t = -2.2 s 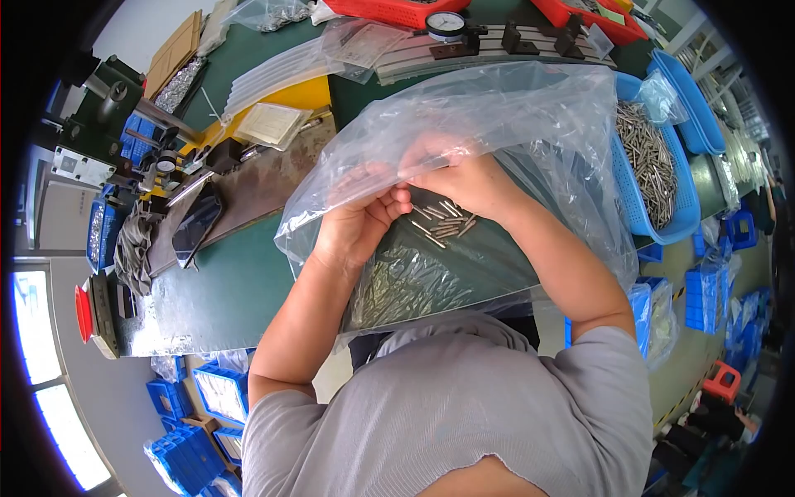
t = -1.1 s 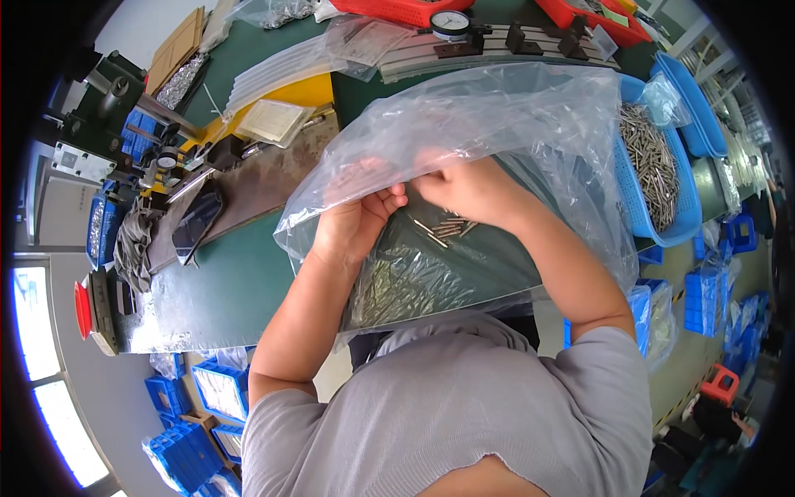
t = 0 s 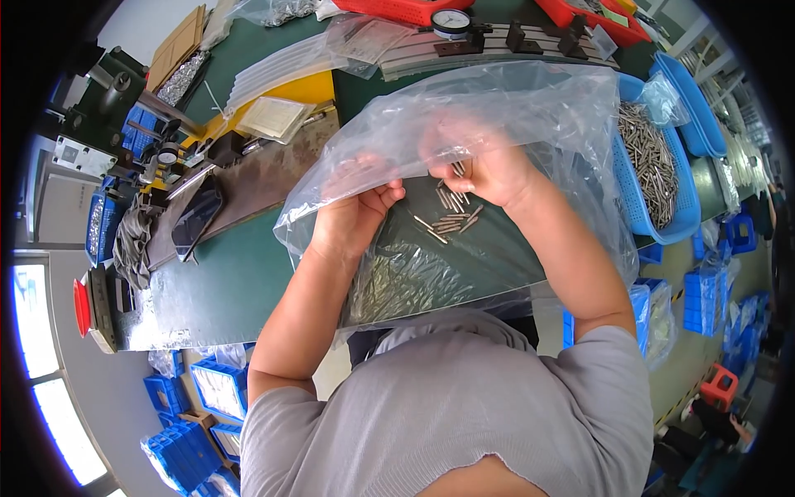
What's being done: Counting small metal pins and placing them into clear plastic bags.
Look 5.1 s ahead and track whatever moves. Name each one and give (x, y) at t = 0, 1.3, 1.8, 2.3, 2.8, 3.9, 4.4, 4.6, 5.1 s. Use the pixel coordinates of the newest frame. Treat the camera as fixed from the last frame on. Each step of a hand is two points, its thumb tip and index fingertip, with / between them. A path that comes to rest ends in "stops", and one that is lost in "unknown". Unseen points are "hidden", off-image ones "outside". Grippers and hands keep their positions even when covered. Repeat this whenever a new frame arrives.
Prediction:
large clear plastic bag: (466, 184) (469, 181) (486, 178) (475, 188) (459, 189) (465, 183) stops
left hand: (362, 156)/(378, 155) (393, 168)/(405, 161) (377, 162)/(385, 159) (379, 160)/(391, 159) (381, 159)/(394, 156) (372, 153)/(385, 155) (390, 168)/(398, 165) (401, 174)/(407, 171) (387, 166)/(399, 163)
right hand: (446, 121)/(436, 122) (419, 166)/(416, 161) (480, 219)/(485, 210) (663, 128)/(660, 118) (457, 245)/(452, 231) (433, 182)/(432, 174) (436, 170)/(437, 160) (428, 173)/(429, 166) (428, 155)/(423, 151)

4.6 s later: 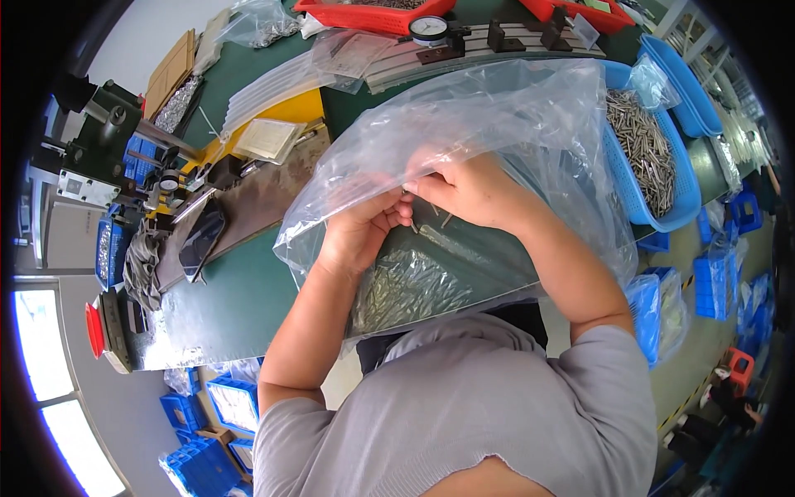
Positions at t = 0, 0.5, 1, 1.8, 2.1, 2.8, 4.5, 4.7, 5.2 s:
small metal pin: (414, 226) (414, 226) (408, 223) (405, 188) hidden hidden hidden hidden hidden
left hand: (391, 186)/(397, 182) (377, 179)/(388, 176) (351, 169)/(368, 170) (393, 186)/(397, 180) (390, 187)/(400, 180) (374, 180)/(385, 173) unknown
right hand: (416, 183)/(417, 176) (414, 165)/(410, 162) (422, 232)/(423, 217) (420, 185)/(421, 176) (408, 184)/(407, 179) (433, 147)/(423, 142) (435, 178)/(432, 164) (431, 165)/(431, 157) (414, 170)/(415, 163)

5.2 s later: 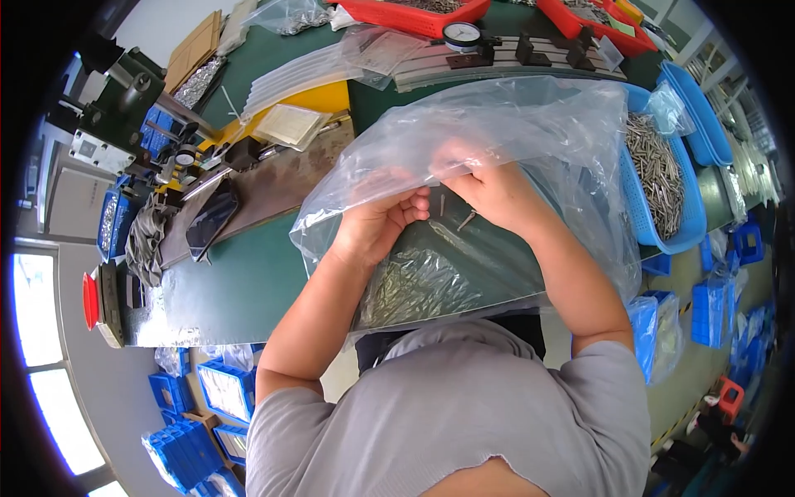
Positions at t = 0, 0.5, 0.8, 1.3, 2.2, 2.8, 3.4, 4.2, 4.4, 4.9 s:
left hand: (407, 182)/(416, 176) (422, 179)/(425, 175) (390, 164)/(406, 172) (399, 170)/(411, 173) (401, 178)/(413, 174) stops
right hand: (443, 171)/(444, 165) (458, 166)/(457, 159) (480, 135)/(467, 138) (454, 194)/(461, 184) (457, 191)/(450, 178) (452, 174)/(451, 166) (437, 177)/(437, 173) (461, 191)/(454, 169) (462, 185)/(457, 167) (463, 182)/(453, 163)

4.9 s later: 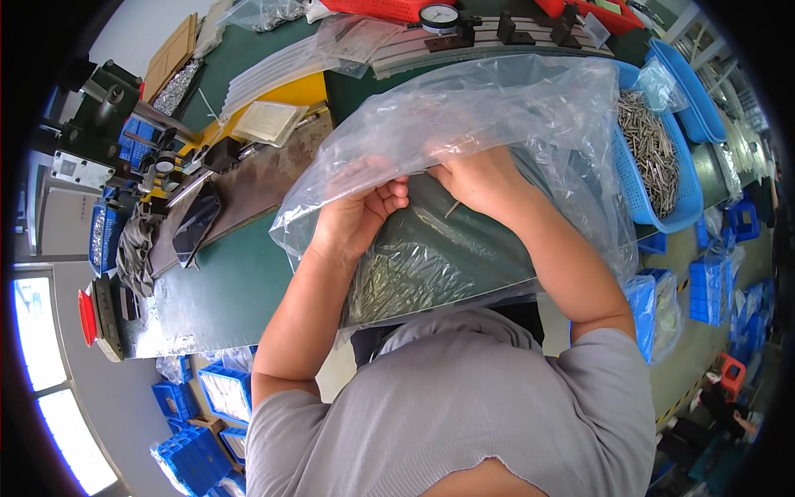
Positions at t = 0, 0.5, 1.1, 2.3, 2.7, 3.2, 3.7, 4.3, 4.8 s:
right hand: (442, 165)/(431, 147) (438, 170)/(436, 162) (429, 154)/(426, 148) (441, 158)/(440, 144) (437, 157)/(438, 146) (426, 161)/(425, 154) (418, 168)/(417, 165) (449, 149)/(448, 140) (435, 149)/(432, 137)

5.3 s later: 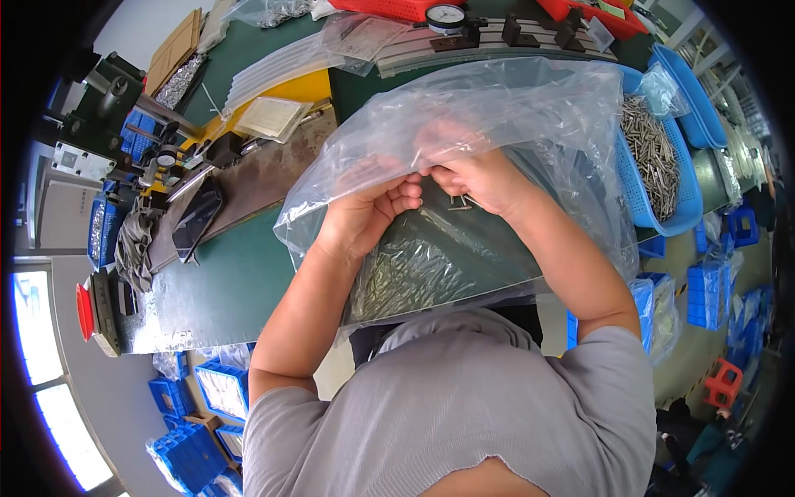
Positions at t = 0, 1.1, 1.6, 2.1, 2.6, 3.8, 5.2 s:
large clear plastic bag: (465, 180) (486, 177) (475, 185) (456, 185) (457, 185) (461, 182) (464, 180)
small metal pin: (422, 170) (656, 116) hidden hidden hidden hidden hidden
left hand: (395, 168)/(407, 163) (385, 167)/(392, 162) (389, 163)/(399, 160) (389, 162)/(399, 162) (396, 168)/(402, 166) (377, 157)/(388, 158) (391, 169)/(403, 164)
right hand: (427, 154)/(420, 148) (663, 127)/(659, 124) (635, 166)/(634, 152) (464, 208)/(460, 198) (445, 170)/(439, 165) (446, 152)/(438, 144) (428, 169)/(417, 161)

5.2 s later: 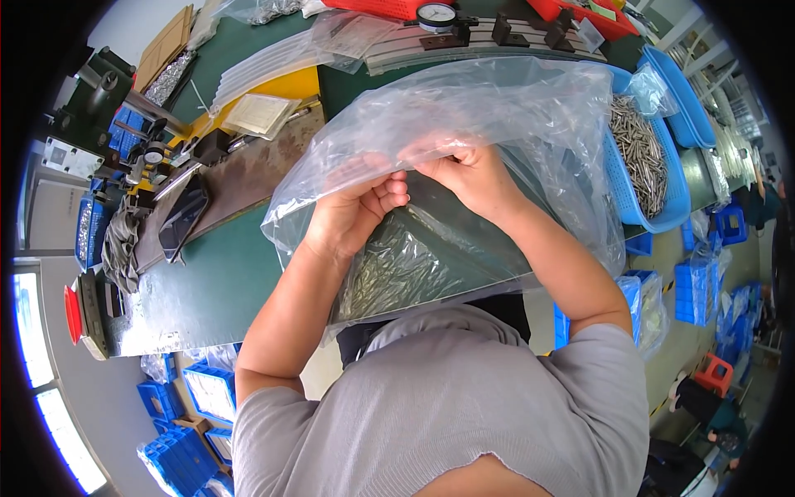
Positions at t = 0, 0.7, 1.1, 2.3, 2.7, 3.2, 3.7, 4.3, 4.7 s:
right hand: (415, 164)/(405, 157) (411, 169)/(403, 157) (435, 143)/(427, 135) (411, 165)/(411, 159) (410, 160)/(404, 151) (435, 144)/(435, 133) (429, 156)/(422, 150) (409, 168)/(403, 162) (451, 118)/(437, 118)

